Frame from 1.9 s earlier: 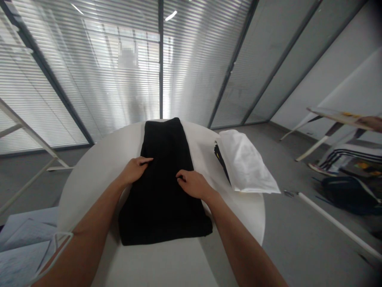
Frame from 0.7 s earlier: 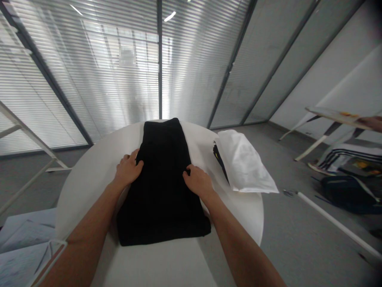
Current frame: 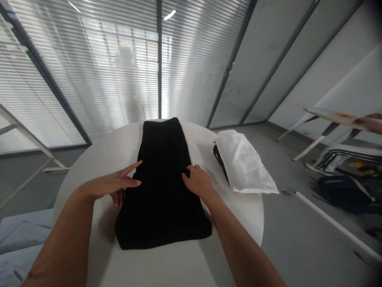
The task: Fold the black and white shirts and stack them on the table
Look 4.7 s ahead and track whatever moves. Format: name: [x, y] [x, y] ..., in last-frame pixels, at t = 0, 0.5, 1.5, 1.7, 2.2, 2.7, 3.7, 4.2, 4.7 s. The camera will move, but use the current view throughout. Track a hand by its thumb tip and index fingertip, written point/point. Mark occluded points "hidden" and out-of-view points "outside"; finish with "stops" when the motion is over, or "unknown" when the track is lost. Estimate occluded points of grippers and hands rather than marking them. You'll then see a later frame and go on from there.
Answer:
black shirt: [163, 181] [164, 180] [161, 185] [161, 185] [161, 186] [162, 191] [165, 201] [167, 206] [167, 206]
left hand: [139, 184]/[136, 165] [139, 187]/[144, 159] [136, 198]/[145, 188] [138, 186]/[142, 185] [139, 165]/[139, 153] [138, 166]/[140, 160] [143, 163]/[142, 153] [141, 165]/[141, 159] [138, 170]/[143, 157]
right hand: [184, 173]/[187, 169] [185, 173]/[187, 170] [186, 176]/[184, 172] [187, 173]/[187, 170] [189, 174]/[191, 167] [195, 173]/[194, 171] [186, 170]/[191, 171] [190, 177]/[188, 180] [189, 180]/[185, 173]

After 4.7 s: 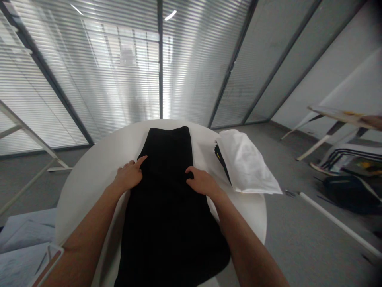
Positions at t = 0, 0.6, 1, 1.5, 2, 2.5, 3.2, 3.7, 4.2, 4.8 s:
left hand: [140, 170]/[145, 157] [142, 170]/[147, 159] [144, 162]/[145, 158] [135, 174]/[146, 167] [145, 165]/[141, 162] [142, 174]/[140, 168] [145, 171]/[142, 167] [143, 160]/[141, 165] [143, 159]/[142, 158] [145, 159]/[147, 156]
right hand: [191, 180]/[186, 173] [192, 175]/[190, 169] [194, 170]/[195, 165] [195, 176]/[190, 169] [192, 171]/[193, 162] [196, 171]/[192, 170] [197, 172]/[193, 169] [195, 167]/[193, 167] [197, 164]/[198, 156] [198, 164]/[198, 153]

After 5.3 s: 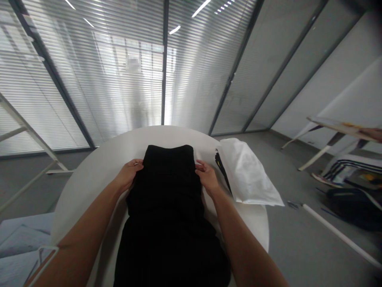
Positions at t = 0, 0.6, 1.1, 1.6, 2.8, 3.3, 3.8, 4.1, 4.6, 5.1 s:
black shirt: [169, 218] [169, 216] [169, 211] [169, 210] [169, 217] [169, 219] stops
left hand: [146, 167]/[145, 163] [148, 162]/[149, 163] [148, 164]/[147, 162] [144, 170]/[142, 165] [147, 174]/[151, 162] [142, 175]/[153, 164] [140, 174]/[151, 163] [139, 169]/[150, 161] [139, 167]/[148, 159] [138, 168]/[147, 162]
right hand: [196, 171]/[196, 161] [193, 163]/[192, 161] [195, 165]/[195, 160] [201, 169]/[202, 165] [208, 161]/[205, 177] [199, 168]/[197, 165] [195, 171]/[194, 164] [195, 165]/[196, 156] [194, 167]/[196, 151] [194, 170]/[188, 158]

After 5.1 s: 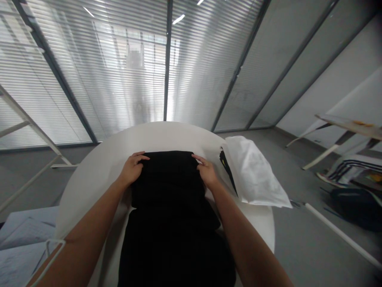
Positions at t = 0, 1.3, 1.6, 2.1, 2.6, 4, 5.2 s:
left hand: [141, 166]/[149, 160] [148, 159]/[139, 149] [150, 166]/[141, 147] [150, 171]/[150, 160] [144, 164]/[144, 154] [143, 163]/[140, 156] [143, 166]/[147, 167]

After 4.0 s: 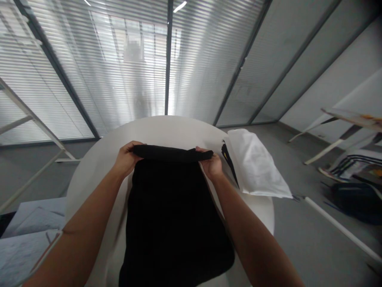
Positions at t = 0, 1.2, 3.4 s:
left hand: [146, 154]/[143, 148] [146, 158]/[150, 159] [149, 158]/[142, 160]

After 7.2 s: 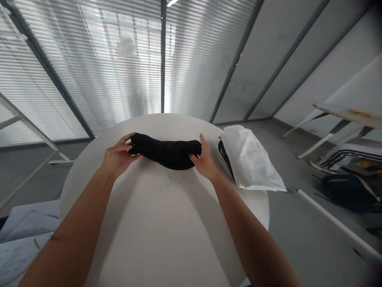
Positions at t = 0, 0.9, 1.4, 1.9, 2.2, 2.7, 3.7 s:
black shirt: [166, 152] [162, 159] [161, 159] [162, 159] [163, 162] [165, 166] [165, 166]
left hand: [133, 147]/[137, 135] [138, 143]/[141, 140] [138, 139]/[139, 138] [135, 142]/[135, 141] [133, 159]/[136, 158] [137, 155]/[130, 160] unknown
right hand: [191, 155]/[201, 134] [178, 168]/[175, 153] [182, 160]/[186, 154] [190, 160]/[187, 153] [197, 169]/[189, 161] [193, 185]/[192, 189] [198, 159]/[196, 156]

